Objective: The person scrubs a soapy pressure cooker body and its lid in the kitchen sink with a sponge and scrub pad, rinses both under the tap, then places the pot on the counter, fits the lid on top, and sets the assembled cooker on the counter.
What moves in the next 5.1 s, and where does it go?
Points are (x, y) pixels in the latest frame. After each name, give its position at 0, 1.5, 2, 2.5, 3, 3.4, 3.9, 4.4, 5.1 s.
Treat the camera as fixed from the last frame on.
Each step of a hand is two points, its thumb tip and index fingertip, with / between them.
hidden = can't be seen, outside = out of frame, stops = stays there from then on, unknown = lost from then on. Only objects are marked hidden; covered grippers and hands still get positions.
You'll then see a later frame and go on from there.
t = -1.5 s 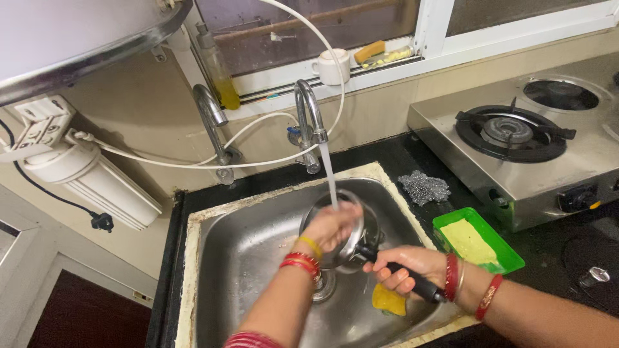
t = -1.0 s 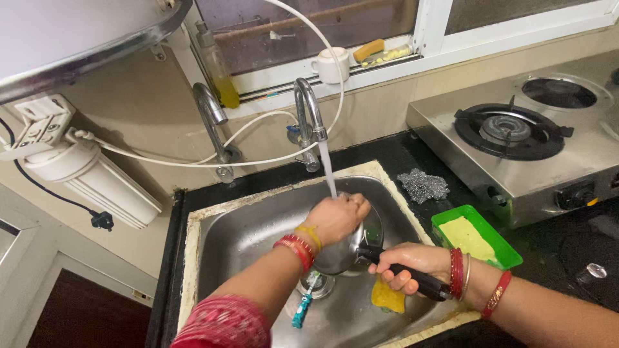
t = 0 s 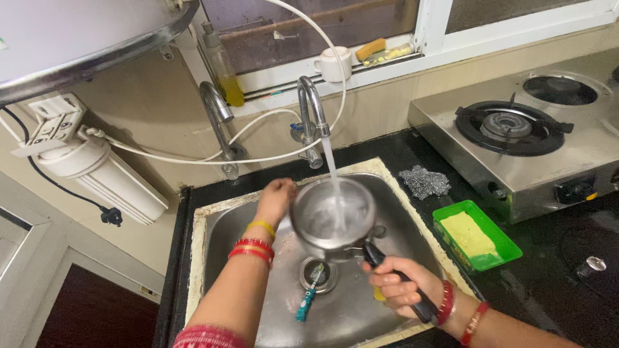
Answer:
steel pressure cooker body with black handle: (335, 218) (430, 179) (363, 198) (333, 203) (349, 205) (389, 192) (386, 211) (384, 223) (350, 214)
steel wool scrub pad: (425, 182) (370, 218) (342, 250) (343, 262) (352, 278) (357, 301) stops
left hand: (291, 184)/(292, 186) (370, 210)/(370, 211) (334, 235)/(344, 228) (338, 233)/(345, 231) (354, 234)/(353, 221) (342, 203)/(330, 213) (304, 153)/(318, 169) (355, 185)/(362, 198) (361, 227)/(364, 225)
right hand: (385, 270)/(375, 271) (460, 265)/(466, 262) (414, 281)/(419, 254) (418, 287)/(410, 245) (438, 278)/(432, 232) (430, 293)/(432, 257) (423, 285)/(430, 290) (425, 265)/(416, 268) (394, 264)/(388, 266)

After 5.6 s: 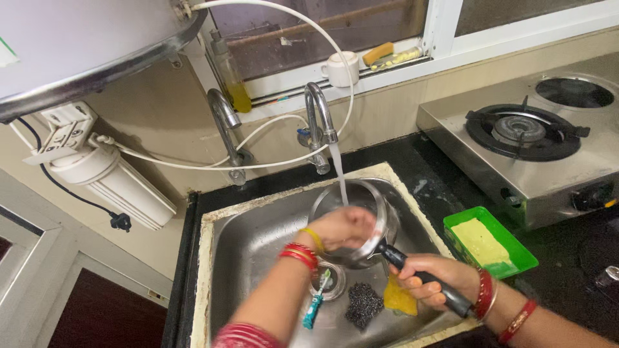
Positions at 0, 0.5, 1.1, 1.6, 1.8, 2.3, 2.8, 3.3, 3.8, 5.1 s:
steel pressure cooker body with black handle: (356, 220) (358, 231) (370, 247) (347, 243) (334, 232) (348, 202) (332, 232) (349, 247) (369, 258) (358, 195)
left hand: (365, 234)/(359, 227) (360, 196)/(362, 185) (297, 215)/(309, 237) (273, 212)/(296, 232) (287, 207)/(307, 216) (308, 176)/(326, 182) (357, 204)/(348, 193) (356, 214)/(343, 214) (353, 203)/(346, 222) (318, 228)/(333, 222)
right hand: (404, 272)/(398, 272) (406, 278)/(401, 277) (426, 292)/(415, 294) (407, 298)/(398, 297) (385, 301)/(386, 293) (395, 259)/(406, 242) (400, 235)/(400, 216) (340, 190)/(335, 184) (320, 152)/(314, 172) (401, 202)/(381, 194)

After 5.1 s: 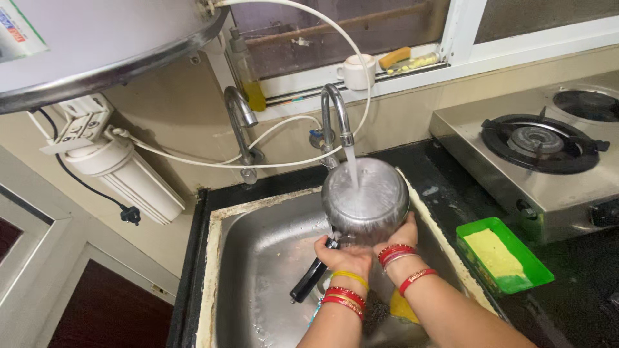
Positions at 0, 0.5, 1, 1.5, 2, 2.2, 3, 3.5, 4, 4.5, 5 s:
steel pressure cooker body with black handle: (366, 202) (373, 241) (377, 258) (388, 260) (337, 218) (335, 219) (350, 213) (363, 239) (362, 242) (358, 255) (341, 271)
left hand: (324, 233)/(339, 228) (325, 198)/(340, 208) (360, 193)/(352, 208) (348, 210)/(362, 216) (296, 250)/(319, 246) (292, 243)/(313, 243) (358, 216)/(359, 221) (346, 165)/(350, 165) (315, 177)/(302, 183) (309, 173)/(314, 178) (319, 162)/(328, 161)
right hand: (408, 211)/(389, 202) (381, 191)/(369, 204) (346, 186)/(351, 157) (334, 162)/(327, 172) (372, 174)/(373, 178) (373, 181)/(368, 196) (366, 241)/(359, 251) (387, 258)/(395, 264) (396, 273)/(393, 276) (393, 284)/(391, 288) (388, 303)/(382, 306)

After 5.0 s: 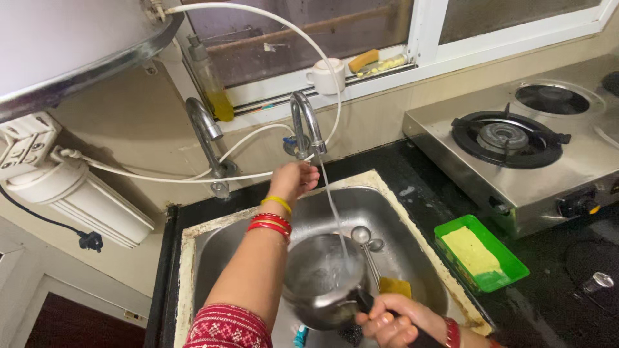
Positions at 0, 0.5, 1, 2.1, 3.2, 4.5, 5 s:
steel pressure cooker body with black handle: (325, 280) (341, 240) (369, 251) (346, 228) (377, 248) (336, 216) (354, 226)
steel wool scrub pad: (350, 333) (350, 333) hidden (354, 297) (251, 189) stops
chrome tap handle: (305, 160) (306, 173) stops
left hand: (298, 167)/(307, 165) (299, 251)/(299, 250) (338, 283)/(333, 272) (372, 257)/(372, 257) (284, 201)/(270, 191) (295, 201)/(312, 198) (333, 180)/(339, 180)
right hand: (374, 310)/(369, 314) (399, 293)/(389, 293) (413, 323)/(410, 316) (426, 308)/(421, 262) (429, 325)/(432, 274) (392, 271)/(395, 243) (355, 293)/(365, 297)

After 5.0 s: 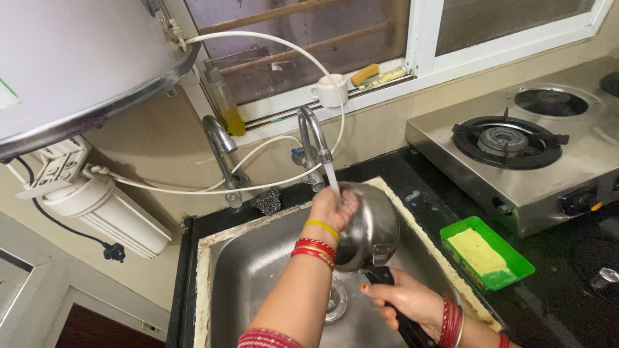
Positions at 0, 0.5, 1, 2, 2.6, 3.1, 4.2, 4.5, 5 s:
steel pressure cooker body with black handle: (362, 226) (354, 253) (357, 255) (392, 241) (364, 237) (383, 225) (398, 230) (395, 266) (407, 243)
left hand: (341, 186)/(346, 185) (330, 178)/(320, 175) (299, 193)/(300, 194) (322, 245)/(332, 244) (402, 296)/(411, 298) (426, 291)/(433, 292) (399, 311)/(395, 302) (393, 338)/(383, 341) outside/(383, 342)
right hand: (366, 288)/(376, 293) (382, 277)/(392, 286) (390, 283)/(396, 290) (415, 324)/(421, 318) (431, 306)/(434, 260) outside/(413, 317) outside (437, 320)/(422, 312) (482, 228)/(455, 224)

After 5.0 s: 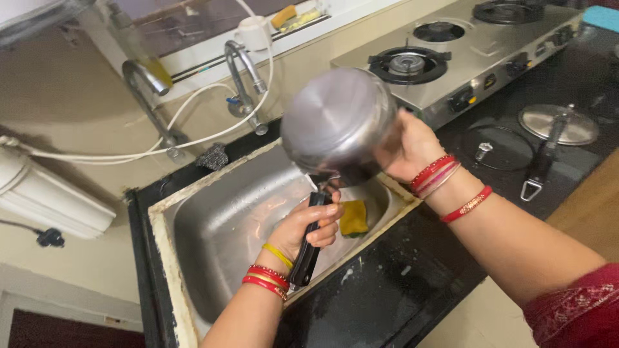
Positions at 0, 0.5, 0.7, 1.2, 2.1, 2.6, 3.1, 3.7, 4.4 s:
steel pressure cooker body with black handle: (340, 128) (358, 101) (409, 84) (538, 85) (569, 101) (588, 96) stops
steel pressure cooker lid with long handle: (558, 125) (558, 125) (558, 125) (557, 120) (610, 54) (509, 56) (485, 54) (494, 33) (351, 101)
small metal cooker whistle weight: (483, 151) (483, 151) (483, 151) (483, 151) (483, 151) (486, 153) (489, 156) (551, 44) (427, 95)
left hand: (331, 206)/(334, 200) (372, 191)/(373, 181) (416, 168)/(411, 163) (544, 152)/(524, 145) (604, 134)/(599, 136) (531, 60)/(518, 54) (501, 64)/(488, 59) (515, 38)/(502, 34) (358, 96)/(347, 105)
right hand: (393, 112)/(374, 112) (419, 88)/(398, 109) (462, 110)/(446, 127) (550, 136)/(570, 127) outside (555, 86)/(549, 83) (493, 163)/(482, 151) (589, 17)/(535, 35) (425, 99)/(426, 89)

